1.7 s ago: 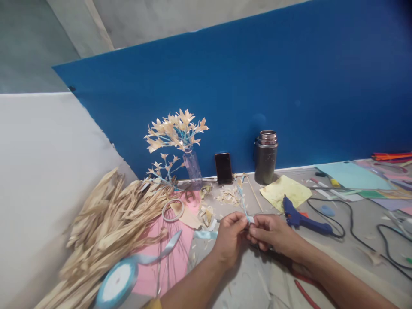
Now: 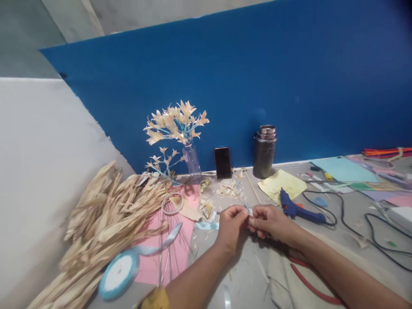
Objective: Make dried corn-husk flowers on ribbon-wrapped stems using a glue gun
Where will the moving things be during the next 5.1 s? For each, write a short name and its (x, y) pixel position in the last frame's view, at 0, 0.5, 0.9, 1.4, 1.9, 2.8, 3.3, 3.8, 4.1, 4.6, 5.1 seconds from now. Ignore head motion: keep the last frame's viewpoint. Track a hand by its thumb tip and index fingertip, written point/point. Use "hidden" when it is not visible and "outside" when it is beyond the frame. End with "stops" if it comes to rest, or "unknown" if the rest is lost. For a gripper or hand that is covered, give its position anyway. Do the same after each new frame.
corn-husk flower with blue wrapped stem: (245, 197) (250, 190) (242, 196) (249, 189) (242, 177) stops
corn-husk flower on wire stem: hidden hidden hidden hidden hidden (241, 199) (241, 182) (241, 162) (247, 181) (245, 184) (242, 188)
bunch of thin metal wires: (167, 246) (167, 246) (167, 246) (167, 246) (167, 246) (167, 246) (167, 246) (167, 246) (167, 246) (157, 242) (156, 249)
left hand: (251, 210)/(249, 216) (246, 212)/(242, 212) (251, 207)/(246, 217) (248, 211)/(252, 214) (248, 212)/(253, 219) (238, 77)/(254, 87) unknown
right hand: (245, 222)/(253, 226) (250, 212)/(255, 219) (247, 224)/(252, 226) (250, 211)/(257, 216) (244, 185)/(249, 187) (248, 205)/(248, 206) unknown

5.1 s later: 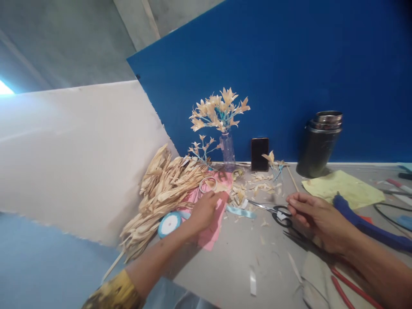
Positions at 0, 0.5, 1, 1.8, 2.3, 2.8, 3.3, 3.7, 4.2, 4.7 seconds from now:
corn-husk flower on wire stem: (281, 180) (278, 183) (274, 181) (276, 180) (295, 169) (311, 164) (314, 161) (326, 156) (307, 179) hidden
short light blue ribbon strip: (241, 212) (241, 212) (241, 212) (242, 210) (280, 206) (294, 182) (299, 178) (313, 180) (285, 167) (301, 187)
blue hot glue gun: (360, 223) (360, 223) (360, 223) (360, 223) (360, 223) (360, 223) (360, 223) (360, 223) (360, 223) (348, 215)
bunch of thin metal wires: (195, 215) (183, 226) (199, 189) stops
left hand: (214, 205)/(225, 195) (203, 209)/(204, 211) (237, 205)/(241, 212) (229, 206)/(228, 210) (273, 202)/(276, 207) (287, 173)/(276, 182) (286, 199)/(274, 184) (333, 174)/(320, 177) (296, 153)/(291, 156) (310, 185)/(306, 188)
right hand: (286, 198)/(289, 207) (284, 199)/(288, 209) (282, 203)/(284, 209) (283, 203)/(286, 209) (297, 194)/(284, 192) (306, 183)/(308, 195) (307, 182)/(309, 194) (314, 173)/(313, 180) (312, 195)/(311, 200) (372, 226)/(360, 213)

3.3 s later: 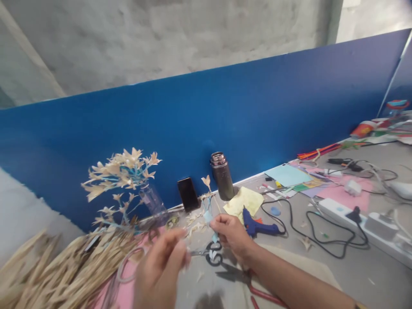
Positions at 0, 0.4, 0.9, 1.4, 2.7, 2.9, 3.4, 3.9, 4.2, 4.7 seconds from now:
corn-husk flower on wire stem: (212, 199) (220, 191) (218, 213) hidden hidden hidden hidden hidden hidden hidden
short light blue ribbon strip: (207, 218) (219, 212) (197, 209) (219, 219) (223, 211) (227, 215) (226, 218) (226, 213) (227, 213) (229, 213)
blue hot glue gun: (257, 227) (257, 227) (257, 227) (254, 228) (257, 201) (248, 202) (247, 204) (246, 205) stops
left hand: (189, 254)/(184, 239) (224, 206)/(223, 208) (201, 195)/(203, 198) (225, 215)/(224, 219) (229, 208)/(229, 207) (230, 214)/(229, 211) (233, 215)/(227, 214) (230, 216)/(227, 215) (230, 213)/(230, 215) (233, 218)/(229, 209)
right hand: (209, 223)/(218, 230) (215, 209)/(220, 213) (223, 227)/(225, 232) (264, 230)/(258, 222) (249, 196)/(248, 210) (243, 197)/(248, 214) (243, 202)/(248, 217) (243, 204)/(249, 219) stops

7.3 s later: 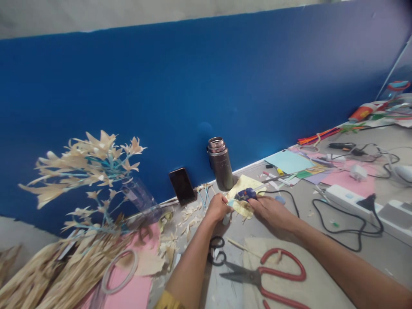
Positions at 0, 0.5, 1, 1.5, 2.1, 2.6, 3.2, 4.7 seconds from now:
corn-husk flower on wire stem: hidden hidden hidden hidden (216, 210) (206, 214) (201, 231) (198, 243)
short light blue ribbon strip: (230, 205) (226, 191) (229, 178) (206, 193) (194, 233) (201, 235) (199, 234) (198, 249)
blue hot glue gun: (248, 197) (255, 197) (251, 202) (260, 211) stops
left hand: (232, 211)/(226, 203) (231, 190)/(224, 184) (234, 182)/(224, 177) (213, 196)/(206, 195) (198, 232)/(194, 237) (202, 236)/(202, 232) (200, 237)/(200, 234) (191, 234)/(194, 242)
right hand: (249, 204)/(250, 211) (256, 200)/(261, 202) (249, 198)/(248, 207) (231, 233)/(239, 239) (221, 226)/(225, 232) (207, 234)/(214, 242) (206, 245)/(210, 254) (206, 255)/(211, 265)

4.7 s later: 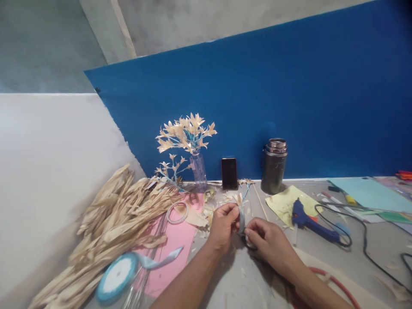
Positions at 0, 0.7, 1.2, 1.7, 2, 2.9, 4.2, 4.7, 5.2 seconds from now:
corn-husk flower on wire stem: (243, 217) (244, 219) (245, 221) (248, 218) (250, 218) (248, 215) (265, 219) (250, 217) (268, 197)
short light blue ribbon strip: (242, 221) (244, 223) (245, 221) (248, 220) (250, 223) (250, 226) (264, 235) (250, 221) (265, 204)
blue hot glue gun: (311, 224) (311, 224) (311, 224) (311, 224) (311, 224) (311, 224) (311, 224) (311, 224) (301, 214)
left hand: (242, 207)/(239, 215) (251, 213)/(243, 215) (245, 212)/(243, 216) (250, 215)/(248, 221) (253, 215)/(253, 224) (252, 218)/(250, 220) (269, 228)/(268, 234) (252, 216)/(250, 221) (269, 199)/(267, 201)
right hand: (247, 230)/(249, 240) (248, 233)/(249, 242) (249, 232)/(249, 241) (252, 219)/(250, 223) (252, 214)/(251, 219) (258, 210)/(252, 212) (263, 206)/(270, 218) (284, 199)/(283, 206) (313, 225)/(308, 221)

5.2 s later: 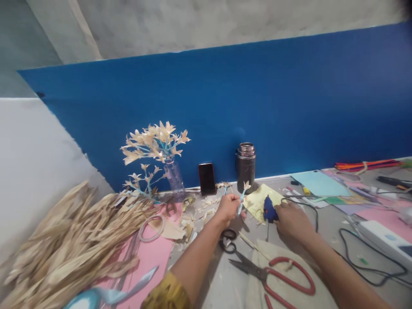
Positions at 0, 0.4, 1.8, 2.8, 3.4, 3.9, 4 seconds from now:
corn-husk flower on wire stem: (242, 199) (244, 203) (243, 193) (245, 190) (271, 202) (275, 200) (275, 199)
short light blue ribbon strip: (240, 206) (242, 209) (242, 199) (244, 194) (269, 207) (271, 203) (270, 201)
blue hot glue gun: (271, 211) (287, 200) (268, 202) (272, 211) (279, 221) stops
left hand: (243, 201)/(242, 203) (245, 201)/(244, 205) (241, 201)/(244, 202) (245, 196)/(244, 197) (269, 207)/(268, 210) (268, 210)/(270, 206) (266, 206)/(268, 210)
right hand: (281, 219)/(277, 216) (290, 207)/(286, 205) (267, 202)/(270, 217) (273, 214)/(273, 213) (274, 194)/(271, 197) (281, 190)/(279, 194) (281, 190)/(279, 194)

